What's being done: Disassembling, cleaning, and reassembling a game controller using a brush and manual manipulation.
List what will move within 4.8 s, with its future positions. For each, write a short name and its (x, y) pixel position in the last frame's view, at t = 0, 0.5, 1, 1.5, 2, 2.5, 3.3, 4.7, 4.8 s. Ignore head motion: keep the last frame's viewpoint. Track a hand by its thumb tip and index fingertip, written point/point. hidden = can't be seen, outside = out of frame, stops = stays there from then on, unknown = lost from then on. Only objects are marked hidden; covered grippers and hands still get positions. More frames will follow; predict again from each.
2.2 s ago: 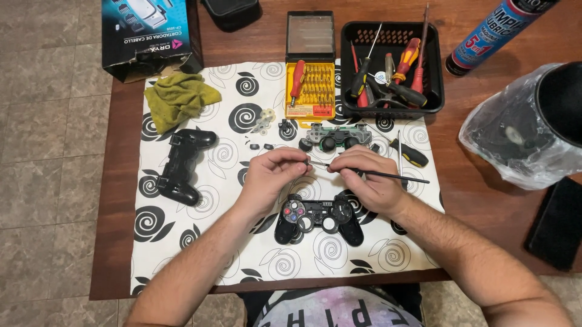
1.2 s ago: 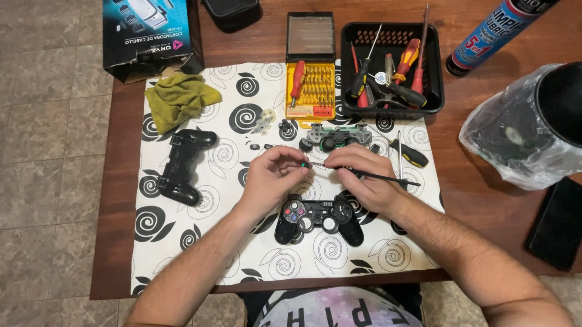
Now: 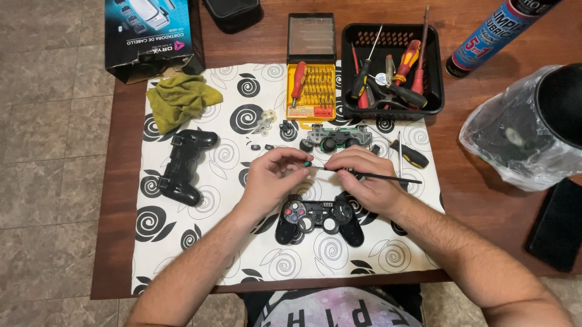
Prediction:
green triangle controller button: (307, 163) (306, 165) (307, 167) (308, 167) (307, 166) (305, 164) (236, 125) (267, 160) (267, 161)
left hand: (310, 174)/(306, 158) (310, 172)/(302, 161) (309, 172)/(306, 160) (306, 171)/(304, 159) (307, 170)/(301, 156) (307, 169)/(301, 153) (241, 128)/(233, 117) (264, 168)/(267, 152) (265, 168)/(266, 152)

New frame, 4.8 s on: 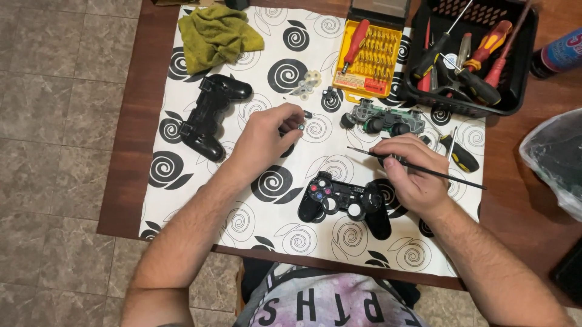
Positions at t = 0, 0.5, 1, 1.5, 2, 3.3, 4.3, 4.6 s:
thin black paintbrush: (416, 167) (399, 173) (368, 178) (398, 141) (379, 143) (361, 149) (370, 144) (372, 148)
black controller front shell: (346, 199) (346, 199) (338, 199) (359, 150) (349, 147) (346, 155) (351, 195) (354, 203)
pink square controller button: (327, 190) (327, 190) (326, 182) (345, 136) (338, 133) hidden (351, 149) (353, 150)
left hand: (297, 135)/(303, 118) (315, 176)/(314, 166) (324, 172)/(319, 164) (330, 122)/(335, 114) (320, 123)/(326, 118) (332, 132)/(330, 130) (316, 184)/(322, 162) (319, 186)/(325, 162)
right hand: (387, 153)/(376, 151) (371, 160)/(362, 160) (343, 190)/(347, 175) (364, 140)/(379, 135) (354, 133)/(367, 145) (345, 145)/(356, 156) (348, 150)/(366, 161) (350, 151)/(367, 162)

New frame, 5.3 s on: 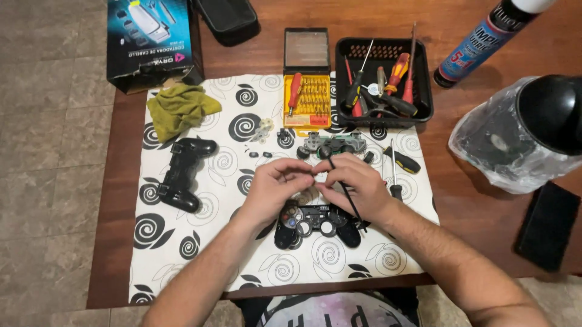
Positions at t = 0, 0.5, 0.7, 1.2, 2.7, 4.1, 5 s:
thin black paintbrush: (346, 192) (375, 188) (373, 189) (369, 194) (365, 191) (366, 181) (369, 183)
left hand: (313, 181)/(312, 166) (295, 171)/(292, 161) (298, 172)/(296, 164) (301, 174)/(300, 165) (302, 176)/(290, 154) (304, 175)/(301, 165) (306, 176)/(304, 167)
right hand: (314, 183)/(326, 187) (341, 179)/(336, 178) (339, 180)/(332, 177) stops

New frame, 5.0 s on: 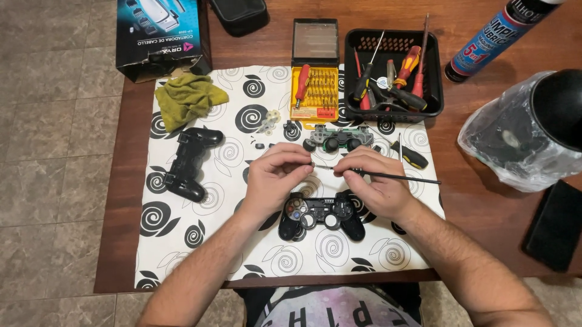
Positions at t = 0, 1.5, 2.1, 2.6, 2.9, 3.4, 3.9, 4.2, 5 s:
left hand: (311, 167)/(310, 158) (305, 164)/(304, 150) (306, 163)/(307, 153) (307, 164)/(307, 153) (307, 164)/(308, 154) (305, 164)/(302, 149) (307, 164)/(304, 152) stops

